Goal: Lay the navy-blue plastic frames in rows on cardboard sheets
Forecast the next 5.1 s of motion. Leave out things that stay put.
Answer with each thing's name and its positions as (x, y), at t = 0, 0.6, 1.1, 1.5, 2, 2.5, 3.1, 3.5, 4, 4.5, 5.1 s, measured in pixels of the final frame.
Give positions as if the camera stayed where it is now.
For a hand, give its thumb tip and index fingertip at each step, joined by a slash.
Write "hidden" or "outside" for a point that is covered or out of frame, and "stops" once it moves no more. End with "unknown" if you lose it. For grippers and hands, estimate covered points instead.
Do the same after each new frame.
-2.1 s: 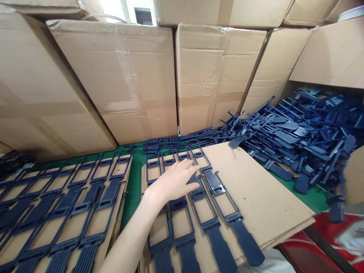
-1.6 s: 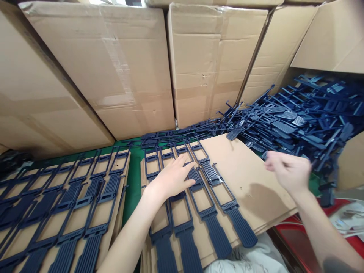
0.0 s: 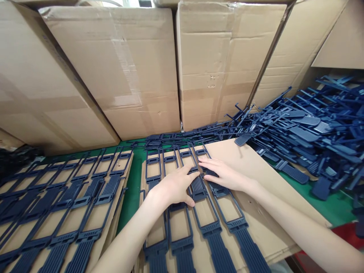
navy-blue plastic frame: hidden hidden hidden hidden hidden (200, 131) (199, 134) (195, 124) (256, 153) (233, 168) (238, 167)
left hand: (193, 208)/(200, 173) (191, 206)/(200, 174) (199, 208)/(205, 173) (217, 195)/(214, 170) unknown

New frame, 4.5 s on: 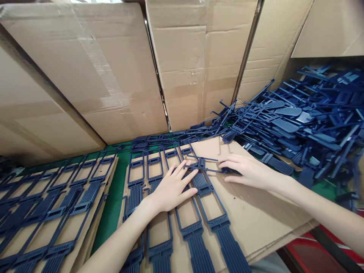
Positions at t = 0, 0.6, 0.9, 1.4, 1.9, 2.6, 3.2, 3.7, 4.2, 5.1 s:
navy-blue plastic frame: (216, 166) (222, 165) (224, 163) (215, 161) (211, 156) (204, 157) stops
navy-blue plastic frame: hidden hidden hidden hidden hidden hidden hidden (189, 133) (182, 117) (204, 152)
right hand: (225, 177)/(220, 170) (232, 175)/(230, 171) (229, 173)/(230, 171) (221, 169)/(218, 164) (215, 162)/(215, 159) (207, 162)/(209, 161) (216, 134)/(216, 135) (190, 135)/(192, 127) (186, 115)/(185, 117) (248, 132)/(236, 129)

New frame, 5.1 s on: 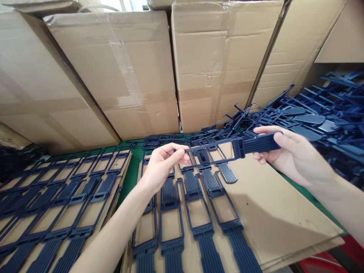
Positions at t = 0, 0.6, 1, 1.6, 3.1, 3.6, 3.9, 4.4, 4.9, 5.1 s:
navy-blue plastic frame: (230, 150) (254, 181) (260, 187) (249, 197) (246, 204) (244, 208) stops
navy-blue plastic frame: hidden hidden hidden hidden hidden hidden hidden (249, 133) (241, 132) (242, 130)
left hand: (187, 151)/(189, 150) (204, 167)/(208, 151) (213, 216)/(225, 201) (213, 215)/(222, 202) (213, 215)/(221, 202) (205, 206)/(215, 191) (193, 192)/(202, 175) (191, 191)/(200, 174) (190, 193)/(200, 175) (189, 193)/(198, 174)
right hand: (270, 135)/(256, 132) (273, 189)/(272, 196) (278, 199)/(284, 208) (262, 213)/(279, 231) (239, 191)/(229, 182) (264, 169)/(262, 162) (263, 174)/(262, 163) (257, 137)/(257, 127) (236, 134)/(236, 133) (230, 143)/(228, 132)

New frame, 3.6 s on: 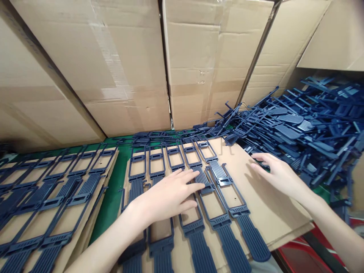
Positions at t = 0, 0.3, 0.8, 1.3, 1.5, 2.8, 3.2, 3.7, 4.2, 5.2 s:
navy-blue plastic frame: hidden hidden (238, 131) (231, 130) (231, 129) (272, 107) (220, 159) (142, 122) (157, 124) (256, 155)
navy-blue plastic frame: hidden hidden hidden hidden hidden (316, 67) (243, 115) (215, 126) (185, 132) (206, 132)
left hand: (195, 204)/(205, 188) (183, 190)/(193, 173) (181, 190)/(191, 172) (180, 192)/(190, 173) (179, 192)/(189, 172) (179, 191)/(189, 159) (190, 179)/(198, 142) (142, 130)/(165, 133) (151, 134)/(175, 139) (204, 204)/(212, 187)
right hand: (251, 165)/(248, 159) (249, 170)/(249, 160) (245, 135)/(245, 126) (226, 133)/(226, 131) (220, 140)/(218, 130) (272, 103)/(275, 98) (231, 136)/(226, 132) (222, 139)/(212, 121) (189, 121)/(185, 124) (252, 145)/(250, 149)

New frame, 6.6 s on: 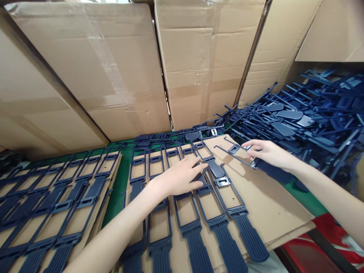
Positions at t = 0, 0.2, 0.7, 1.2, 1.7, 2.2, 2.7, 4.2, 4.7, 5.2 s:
navy-blue plastic frame: (250, 159) (250, 161) (247, 161) (237, 158) (225, 153) stops
navy-blue plastic frame: (204, 134) (204, 134) (204, 134) (204, 134) (204, 134) (204, 134) (204, 134) (235, 100) (252, 124) (288, 176)
left hand: (202, 183)/(208, 166) (219, 179)/(214, 153) (225, 189)/(224, 162) (225, 189)/(224, 165) stops
right hand: (245, 152)/(241, 148) (250, 156)/(246, 150) (250, 156)/(248, 154) (239, 152)/(238, 153) (228, 149)/(227, 150) (228, 149)/(226, 149) (228, 149)/(224, 150) (225, 97)/(228, 98) unknown

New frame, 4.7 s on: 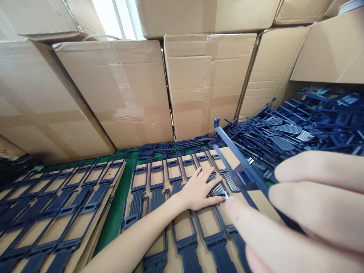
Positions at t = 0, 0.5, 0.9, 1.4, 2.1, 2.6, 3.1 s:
navy-blue plastic frame: (245, 141) (270, 190) (259, 189) (249, 194) (275, 208) (274, 216) (257, 209)

